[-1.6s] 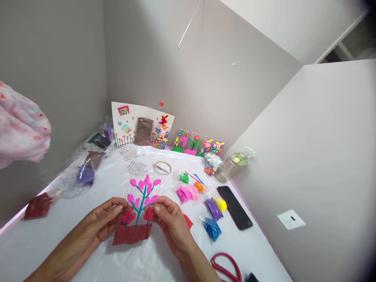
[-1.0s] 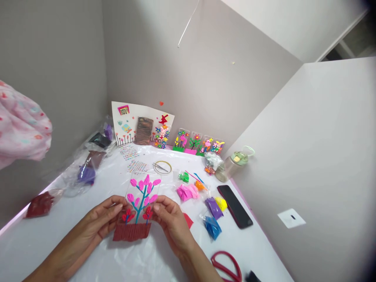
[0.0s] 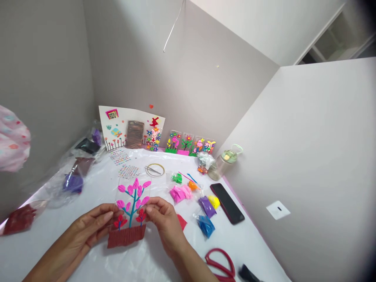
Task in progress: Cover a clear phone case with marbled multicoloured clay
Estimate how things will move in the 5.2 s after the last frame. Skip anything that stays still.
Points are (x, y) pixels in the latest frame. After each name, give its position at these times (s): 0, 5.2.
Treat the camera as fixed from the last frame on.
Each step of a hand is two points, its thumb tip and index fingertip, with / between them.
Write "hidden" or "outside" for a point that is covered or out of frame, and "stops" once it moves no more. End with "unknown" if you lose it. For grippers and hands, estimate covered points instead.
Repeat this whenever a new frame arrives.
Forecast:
clear phone case with yellow clay bunny design: (209, 146) (215, 142)
right hand: (146, 208)/(144, 204) (212, 136)/(218, 135)

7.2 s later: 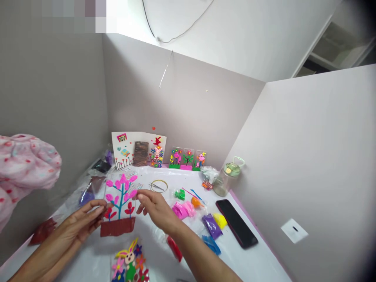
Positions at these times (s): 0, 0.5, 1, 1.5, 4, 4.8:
phone case with pink clay tree: (120, 205) (146, 186) (172, 161) (194, 162) (167, 163) (162, 165)
right hand: (138, 196)/(132, 202) (158, 179)/(156, 185) (178, 161)/(178, 160) (200, 162)/(200, 164) (177, 159)/(177, 161) outside/(107, 261)

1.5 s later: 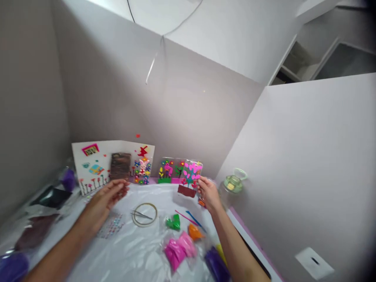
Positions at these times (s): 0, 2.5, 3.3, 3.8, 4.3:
phone case with pink clay tree: (190, 179) (155, 179) (149, 191) stops
left hand: (128, 184)/(126, 183) (101, 169)/(103, 166) (49, 199)/(57, 199) outside outside
right hand: (197, 178)/(197, 178) (168, 172)/(167, 174) unknown

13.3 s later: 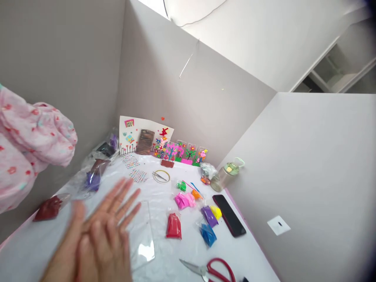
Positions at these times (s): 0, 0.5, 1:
multicoloured clay lump: hidden (113, 252) (157, 257)

